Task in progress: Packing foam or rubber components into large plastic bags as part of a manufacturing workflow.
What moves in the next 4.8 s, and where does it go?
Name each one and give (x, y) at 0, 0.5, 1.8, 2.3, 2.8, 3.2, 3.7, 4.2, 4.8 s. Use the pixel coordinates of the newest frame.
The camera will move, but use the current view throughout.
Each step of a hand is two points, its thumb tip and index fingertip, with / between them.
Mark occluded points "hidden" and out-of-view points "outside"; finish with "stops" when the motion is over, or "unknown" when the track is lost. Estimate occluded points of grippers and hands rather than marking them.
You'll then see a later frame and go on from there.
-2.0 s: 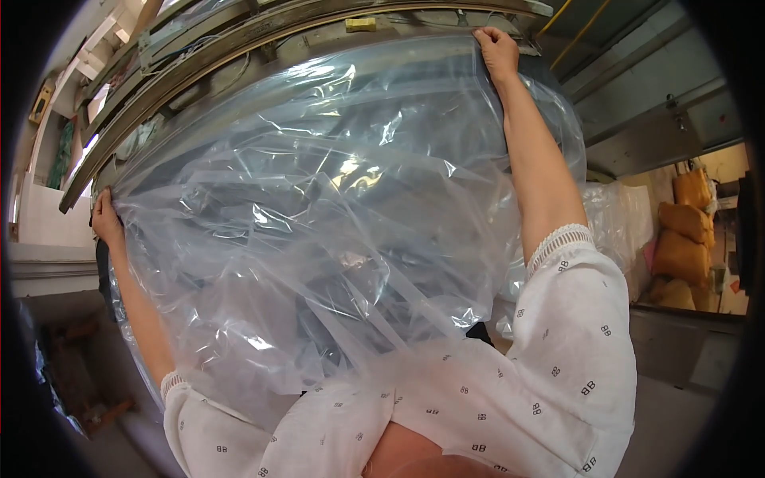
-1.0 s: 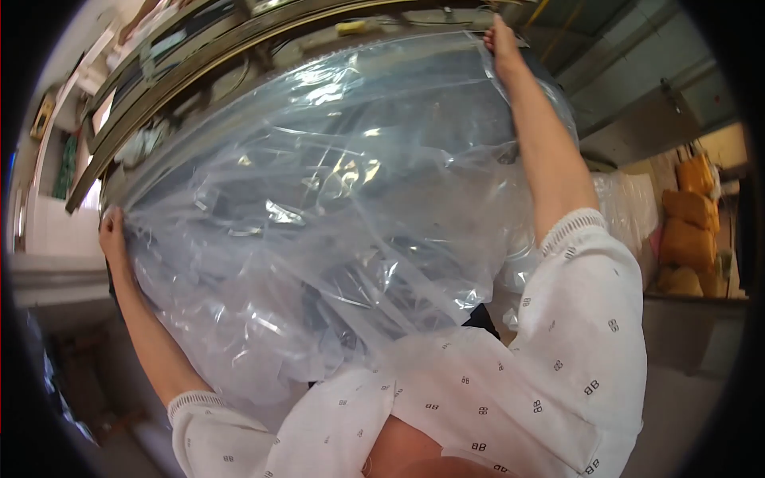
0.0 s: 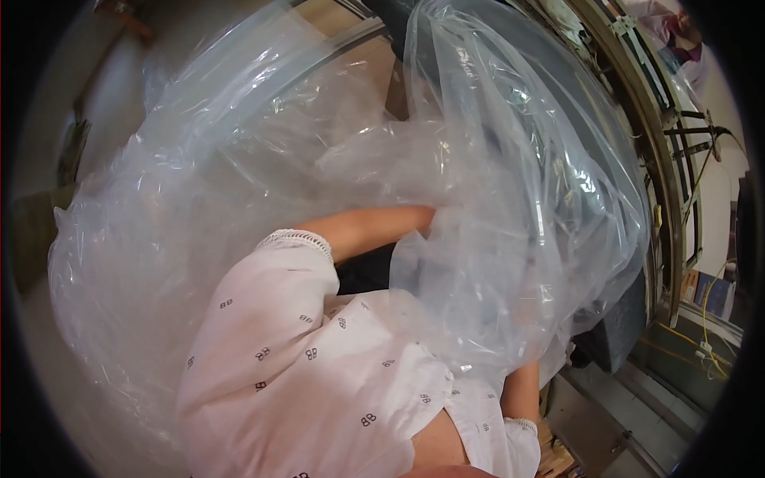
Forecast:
large crinkled clear plastic bag: (514, 203) (504, 143) (180, 205) (195, 164) (158, 287) hidden hidden hidden hidden
left hand: (437, 155)/(420, 146) (372, 170)/(377, 146) unknown
right hand: (499, 312)/(511, 287) (460, 189)/(462, 164) (624, 251)/(625, 238) (631, 263)/(627, 255) (627, 265)/(628, 252) (626, 329)/(628, 321) (540, 370)/(538, 367) (507, 353)/(498, 361) (493, 414)/(495, 412)

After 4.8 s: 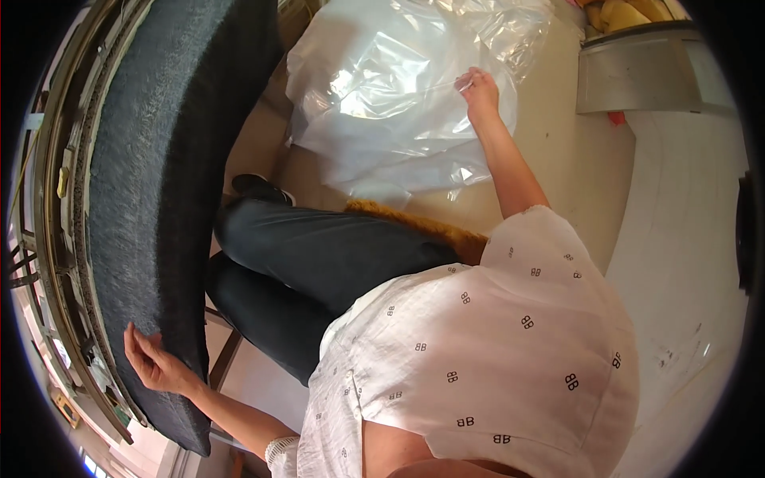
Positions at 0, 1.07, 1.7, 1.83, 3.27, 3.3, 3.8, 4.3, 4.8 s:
smooth clear plastic sheet: (394, 102) (362, 52) (200, 229) (213, 252) (199, 266) (199, 266) (183, 253) (170, 251) (170, 251)
large crinkled clear plastic bag: hidden hidden hidden hidden (320, 472) (320, 472) (320, 472) (320, 472) outside
long metal heat sealer press bar: (50, 203) (50, 203) (50, 203) (50, 203) (50, 203) (50, 203) (50, 180) (52, 241) (52, 241)
left hand: (138, 337)/(129, 326) (310, 228)/(302, 226) (162, 476)/outside outside (167, 419)/(160, 422) (165, 415)/(157, 420) (156, 413)/(148, 419) (255, 418)/(262, 420) (298, 446)/(298, 439)

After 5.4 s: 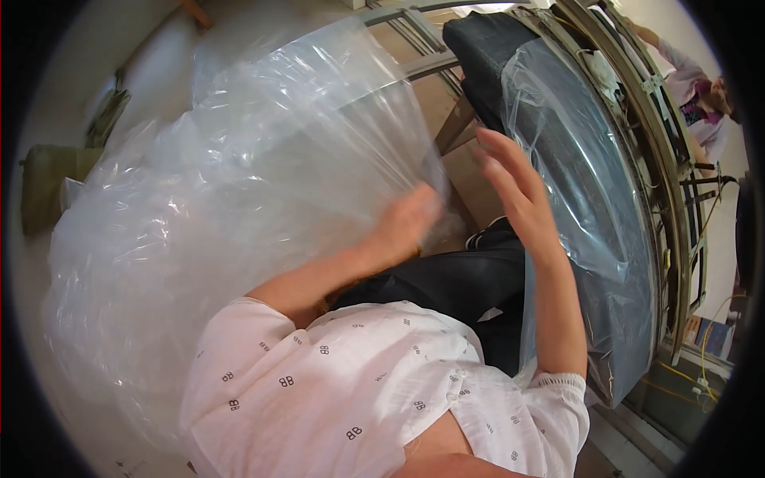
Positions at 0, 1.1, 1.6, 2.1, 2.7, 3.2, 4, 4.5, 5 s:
large crinkled clear plastic bag: (257, 179) (361, 260) (571, 447) (518, 438) (532, 464) (581, 382) (587, 254) (577, 243) (581, 238)
left hand: (430, 208)/(431, 208) (503, 423)/(525, 431) (614, 319)/(633, 299) (631, 401)/(625, 405) (569, 423)/(575, 423) (624, 278)/(641, 273) (517, 49)/(502, 45) (525, 58)/(516, 51) (529, 48)/(523, 42)
right hand: (495, 166)/(485, 141) (370, 179)/(349, 145) outside/(541, 474) outside unknown

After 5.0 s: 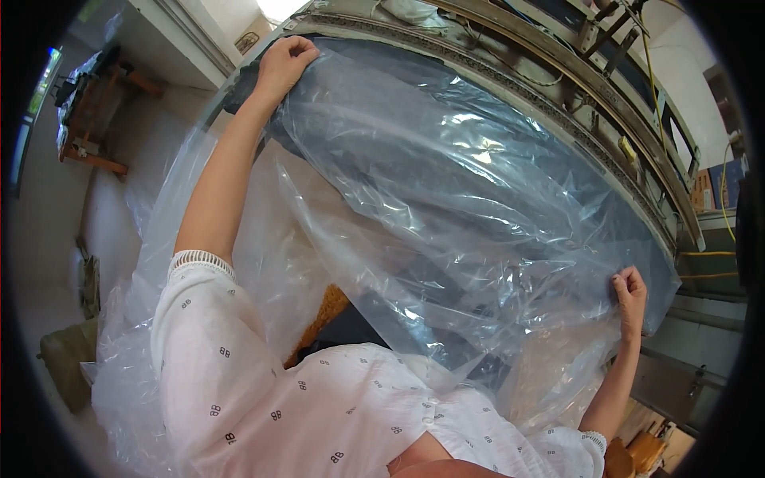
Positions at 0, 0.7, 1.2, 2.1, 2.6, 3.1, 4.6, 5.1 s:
smooth clear plastic sheet: (490, 173) (490, 173) (451, 235) (477, 247) (467, 244) (486, 208) (500, 206) (489, 201)
large crinkled clear plastic bag: (454, 227) (454, 224) (449, 272) (484, 280) (474, 281) (512, 253) (528, 231) (552, 277)
long metal heat sealer press bar: (598, 90) (598, 90) (598, 90) (598, 90) (598, 90) (598, 90) (563, 99) (591, 85)
left hand: (315, 53)/(310, 51) (310, 30)/(312, 31) (219, 56)/(212, 48) (175, 61)/(176, 60) (137, 113)/(139, 105) (238, 21)/(234, 23) (258, 16)/(261, 20) (189, 33)/(195, 33)
right hand: (615, 277)/(622, 286) (624, 295)/(622, 298) (567, 357)/(569, 352) (642, 266)/(643, 264) (651, 253)/(652, 250) (686, 267)/(687, 264) (680, 248)/(675, 254) (703, 336)/(705, 323)

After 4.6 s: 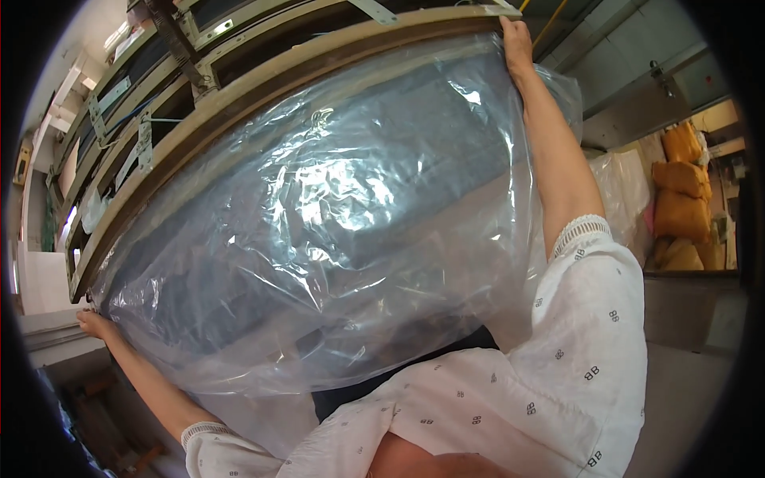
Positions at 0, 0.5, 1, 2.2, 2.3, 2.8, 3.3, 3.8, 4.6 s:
smooth clear plastic sheet: (329, 197) (330, 195) (347, 176) hidden hidden hidden hidden hidden hidden
large crinkled clear plastic bag: (335, 221) (380, 246) (345, 292) (344, 398) (358, 387) (399, 343) (358, 284) (405, 309) (422, 312)
long metal heat sealer press bar: (233, 96) (206, 104) stops
left hand: (84, 307)/(87, 303) (78, 367)/(80, 361) (144, 333)/(144, 336) (243, 368)/(241, 360) (217, 395)/(214, 392) unknown
right hand: (501, 18)/(505, 27) (628, 68)/(612, 51) (671, 99)/(662, 88) (350, 333)/(352, 317) (409, 268)/(405, 266) (468, 268)/(462, 264) (508, 249)/(504, 235) (485, 285)/(480, 275) (561, 209)/(560, 205)

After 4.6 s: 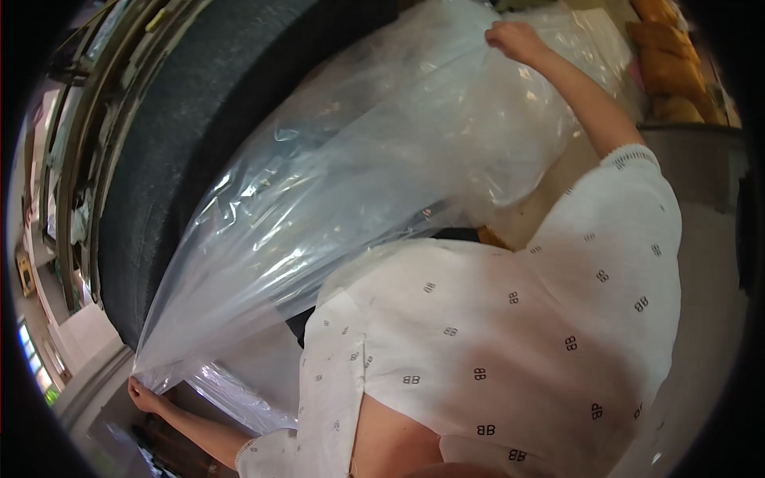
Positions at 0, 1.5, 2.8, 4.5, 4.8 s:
large crinkled clear plastic bag: (353, 179) (217, 220) (317, 177) (314, 132) (290, 142)
left hand: (130, 377)/(131, 379) (107, 307)/(109, 309) (111, 306)/(112, 311) (114, 305)/(115, 307) (117, 311)/(119, 313)
right hand: (493, 38)/(492, 35) (310, 261)/(253, 265) (477, 143)/(468, 137) outside outside

